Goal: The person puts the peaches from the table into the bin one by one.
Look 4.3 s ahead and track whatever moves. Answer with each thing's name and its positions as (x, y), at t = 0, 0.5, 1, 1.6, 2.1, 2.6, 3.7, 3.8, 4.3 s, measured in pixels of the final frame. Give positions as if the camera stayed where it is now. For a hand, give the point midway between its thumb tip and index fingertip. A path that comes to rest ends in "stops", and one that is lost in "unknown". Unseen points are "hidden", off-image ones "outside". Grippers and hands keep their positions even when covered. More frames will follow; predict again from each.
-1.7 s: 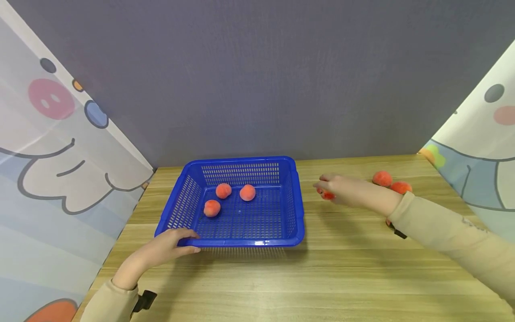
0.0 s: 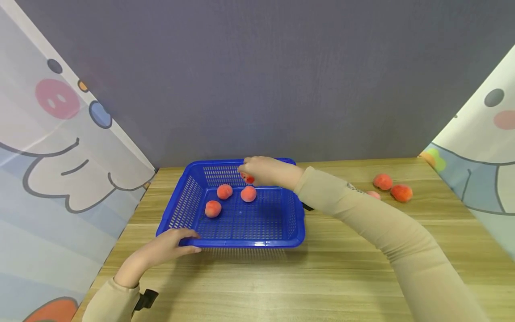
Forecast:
red-orange peach: (249, 176) (231, 189) (232, 195) (235, 204) (237, 209) stops
right hand: (245, 181) (227, 193) (228, 201) (227, 208) (234, 215) (234, 216) (227, 212) (226, 210) unknown

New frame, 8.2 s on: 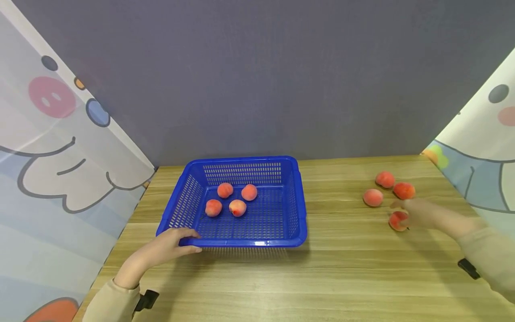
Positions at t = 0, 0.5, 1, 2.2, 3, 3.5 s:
red-orange peach: (400, 221) (399, 220) (400, 220) (373, 195) (337, 181) (313, 170)
right hand: (396, 222) (400, 227) (403, 228) (374, 200) (339, 184) (313, 173)

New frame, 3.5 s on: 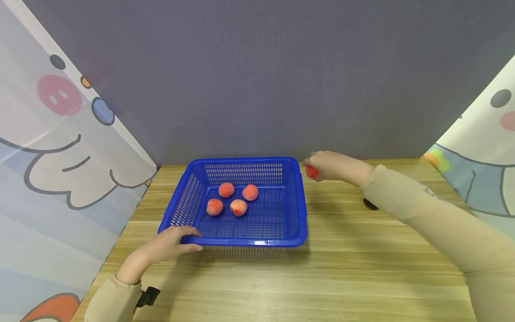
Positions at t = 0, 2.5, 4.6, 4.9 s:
red-orange peach: (314, 171) (260, 202) (262, 207) (262, 207)
right hand: (314, 175) (257, 208) (252, 215) (250, 203)

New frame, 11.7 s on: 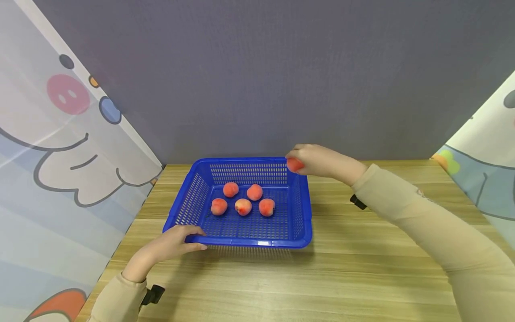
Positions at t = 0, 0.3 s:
pink peach: (295, 164) (278, 167)
right hand: (294, 165) (275, 169)

